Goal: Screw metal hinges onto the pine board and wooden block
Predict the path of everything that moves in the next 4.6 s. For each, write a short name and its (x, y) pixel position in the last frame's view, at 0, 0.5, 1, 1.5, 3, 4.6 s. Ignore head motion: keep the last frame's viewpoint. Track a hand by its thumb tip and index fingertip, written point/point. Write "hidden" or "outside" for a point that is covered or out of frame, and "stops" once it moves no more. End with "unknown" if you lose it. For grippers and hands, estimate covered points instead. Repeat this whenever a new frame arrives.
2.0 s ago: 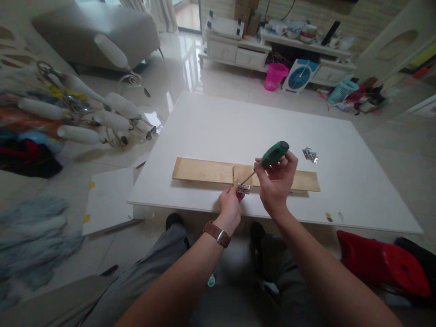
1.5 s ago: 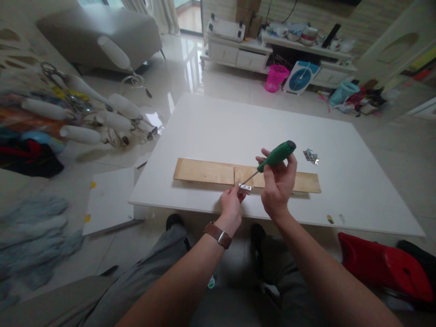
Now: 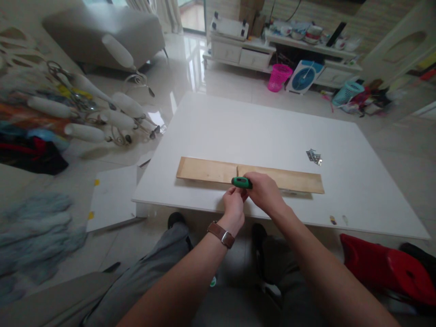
green-handled screwdriver: (242, 183) (243, 182) (241, 183) (241, 182) (247, 179) (293, 204)
left hand: (244, 184)/(243, 187) (243, 187)/(242, 187) (244, 186)/(243, 187) (244, 185)/(242, 187) (243, 181)/(241, 186) (259, 200)/(254, 199)
right hand: (248, 184)/(245, 187) (248, 185)/(247, 187) (248, 186)/(245, 188) (248, 184)/(245, 186) (251, 183)/(249, 184) (295, 207)/(288, 205)

